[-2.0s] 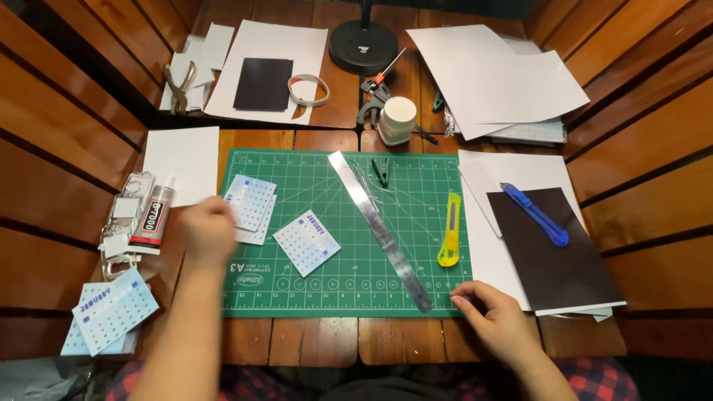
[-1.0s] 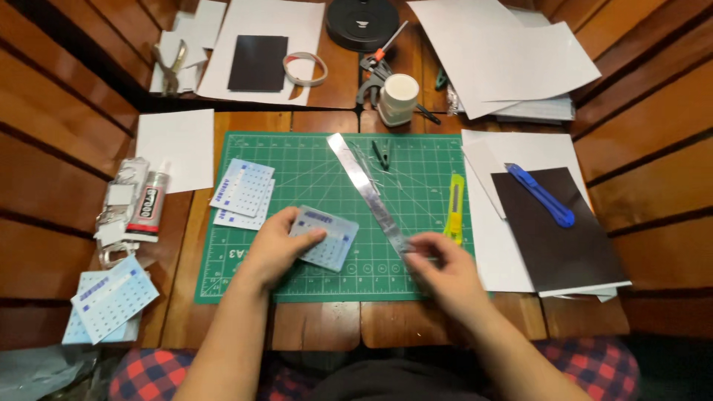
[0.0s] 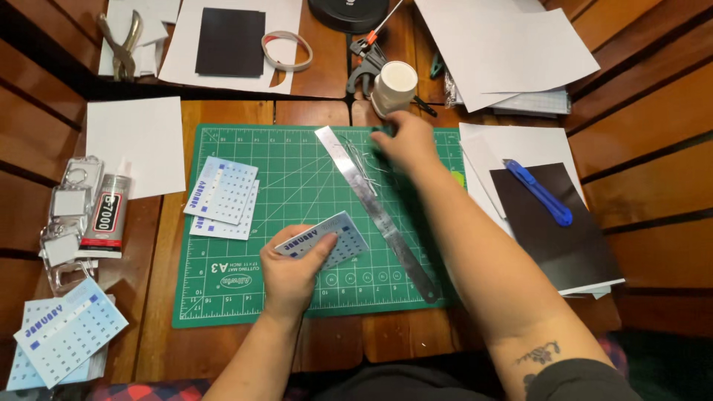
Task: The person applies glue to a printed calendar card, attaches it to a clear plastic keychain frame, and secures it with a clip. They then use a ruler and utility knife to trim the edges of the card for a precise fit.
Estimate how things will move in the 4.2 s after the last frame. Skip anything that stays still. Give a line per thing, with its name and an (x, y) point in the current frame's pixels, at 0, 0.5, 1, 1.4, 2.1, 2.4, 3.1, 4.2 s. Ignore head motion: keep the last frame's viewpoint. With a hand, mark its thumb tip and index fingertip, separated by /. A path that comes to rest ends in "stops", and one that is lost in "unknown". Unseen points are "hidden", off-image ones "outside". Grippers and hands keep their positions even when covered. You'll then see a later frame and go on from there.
dark green spring clip: (382, 131) (395, 201) (385, 216) (378, 216) (377, 217) (377, 216) (378, 216) (383, 219)
left hand: (339, 239)/(325, 233) (343, 238)/(332, 241) (345, 242)/(332, 243) (347, 242)/(335, 244) (350, 245)/(338, 246) (349, 244)/(337, 245) (349, 246)/(337, 248) (355, 247)/(343, 248)
right hand: (374, 136)/(387, 119) (408, 209)/(408, 181) (400, 226)/(407, 208) (392, 228)/(397, 207) (393, 227)/(395, 203) (392, 228)/(395, 202) (392, 227)/(393, 199) (357, 244)/(368, 217)

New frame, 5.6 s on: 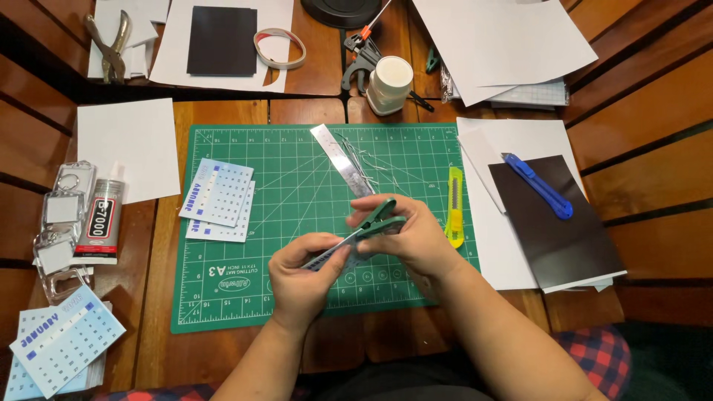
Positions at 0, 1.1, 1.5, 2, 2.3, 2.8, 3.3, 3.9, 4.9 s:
blue January calendar card: (333, 250) (333, 250) (333, 250) (333, 250) (341, 245) (351, 220) (390, 73) stops
dark green spring clip: (379, 221) (376, 220) (375, 220) (373, 219) (364, 214) (383, 165) (422, 39) (415, 49) (416, 52)
steel ruler: (363, 192) (363, 192) (363, 192) (363, 192) (363, 192) (363, 192) (363, 192) (363, 192) (386, 238)
left hand: (350, 248)/(339, 243) (350, 249)/(340, 245) (350, 249)/(341, 245) (349, 249)/(338, 244) (341, 243)/(331, 239) (322, 235)/(319, 226) (329, 235)/(329, 226) (338, 236)/(337, 226) (243, 205)/(198, 175)
right hand: (352, 255)/(356, 210) (350, 244)/(353, 229) (349, 244)/(354, 232) (349, 244)/(352, 231) (351, 255)/(351, 225) (387, 207)/(383, 198) (415, 76)/(420, 70) (423, 77)/(421, 82) (411, 280)/(412, 278)

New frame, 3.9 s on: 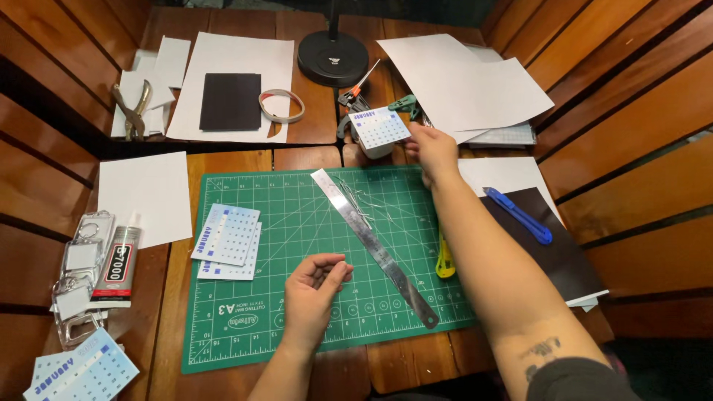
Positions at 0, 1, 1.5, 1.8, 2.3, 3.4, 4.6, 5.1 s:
steel ruler: (373, 246) (394, 263) (385, 251) (376, 254) (365, 247) (369, 245) (360, 249) (364, 244)
blue January calendar card: (226, 234) (233, 230) (231, 231) (232, 229) (286, 252) (301, 253) (305, 249) (307, 250)
left hand: (344, 267)/(343, 259) (255, 243)/(214, 218) (243, 252)/(202, 223) (240, 251)/(204, 216) (263, 247)/(266, 244) (322, 266)/(305, 233) (326, 251)/(310, 227) (327, 249)/(309, 223)
right hand: (411, 126)/(409, 129) (414, 306)/(415, 304) (396, 299)/(395, 272) (397, 299)/(391, 262) (391, 290)/(391, 278) (389, 289)/(391, 270) (376, 305)/(373, 278) (376, 304)/(376, 277)

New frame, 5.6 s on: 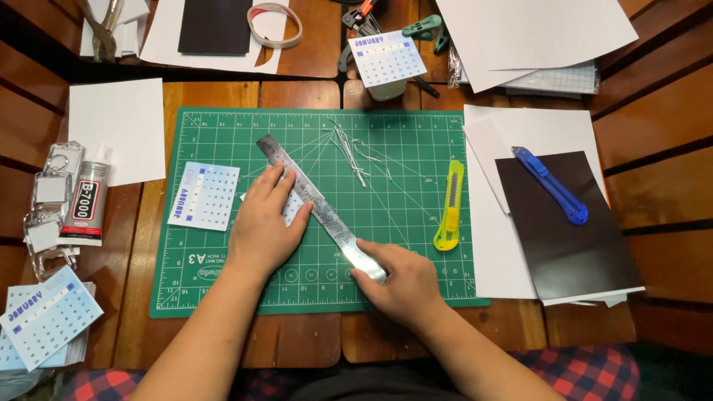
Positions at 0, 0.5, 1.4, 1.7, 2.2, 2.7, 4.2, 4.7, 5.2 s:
yellow utility knife: (450, 205) (450, 205) (450, 205) (450, 205) (450, 205) (450, 205) (459, 199) (450, 197) (345, 183)
right hand: (356, 271)/(357, 243) (356, 271)/(357, 243) (358, 271)/(358, 245) (357, 272)/(358, 245) (357, 271)/(358, 246) (357, 283)/(360, 244) (461, 208)/(449, 177) (452, 203)/(437, 183) (348, 203)/(344, 167)

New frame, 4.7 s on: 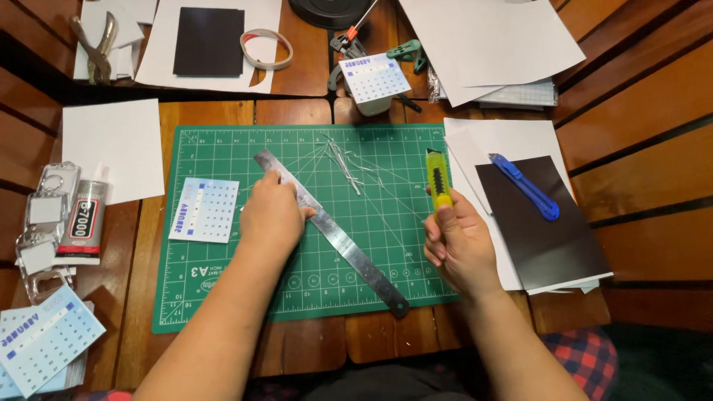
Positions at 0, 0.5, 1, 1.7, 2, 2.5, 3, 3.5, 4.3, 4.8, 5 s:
steel ruler: (331, 231) (329, 228) (310, 214) (303, 206) (303, 205) (279, 172) (303, 212) (312, 217) (321, 225) stops
yellow utility knife: (441, 198) (344, 191) (301, 186) (298, 186) (297, 183) (293, 176) (295, 179) (303, 188) (318, 203) (328, 214) (329, 215)
left hand: (310, 218)/(291, 199) (309, 217)/(291, 192) (307, 216)/(293, 195) (303, 211)/(294, 192) (303, 203)/(292, 194) (287, 192)/(286, 192) (301, 190)/(285, 198) (297, 206)/(287, 206) (306, 218)/(282, 201) stops
right hand: (444, 203)/(429, 187) (347, 210)/(342, 177) (315, 206)/(301, 176) (313, 208)/(301, 177) (313, 208)/(299, 177) (311, 204)/(296, 178) (316, 209)/(301, 182) (325, 214)/(308, 191) (340, 230)/(321, 207) (350, 245)/(332, 217) (352, 247)/(335, 220)

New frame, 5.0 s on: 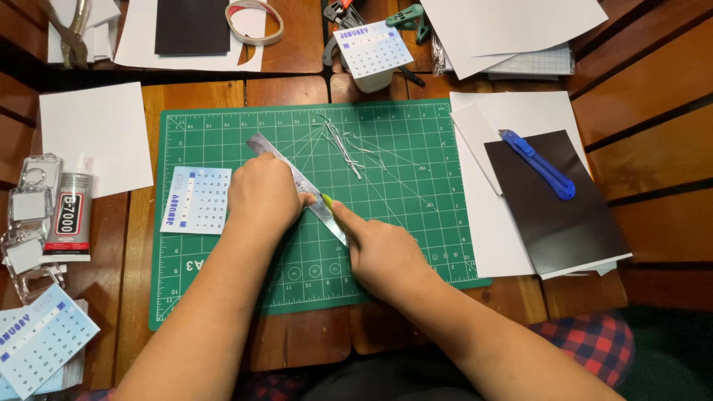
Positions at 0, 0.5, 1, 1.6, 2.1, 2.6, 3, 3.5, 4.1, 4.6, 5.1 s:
steel ruler: (321, 211) (322, 209) (305, 193) (298, 188) (299, 190) (320, 211) (322, 211) (323, 210) (299, 189) (297, 187) (309, 201)
yellow utility knife: (328, 200) (332, 194) (295, 163) (292, 164) (290, 162) (314, 186) (326, 198) (337, 196) (291, 161) (288, 159) (299, 170)
left hand: (307, 204)/(279, 188) (306, 204)/(286, 188) (301, 202)/(289, 185) (300, 201)/(291, 187) (298, 190)/(291, 181) (302, 200)/(289, 183) (307, 202)/(289, 187) (307, 204)/(289, 187) (302, 203)/(291, 184) (301, 193)/(290, 183) (298, 200)/(289, 184)
right hand: (352, 233)/(333, 205) (353, 217)/(332, 185) (314, 193)/(299, 158) (307, 193)/(296, 161) (311, 193)/(297, 166) (342, 214)/(319, 192) (354, 226)/(332, 201) (362, 219)/(338, 191) (311, 189)/(296, 157) (306, 191)/(293, 160) (325, 194)/(306, 171)

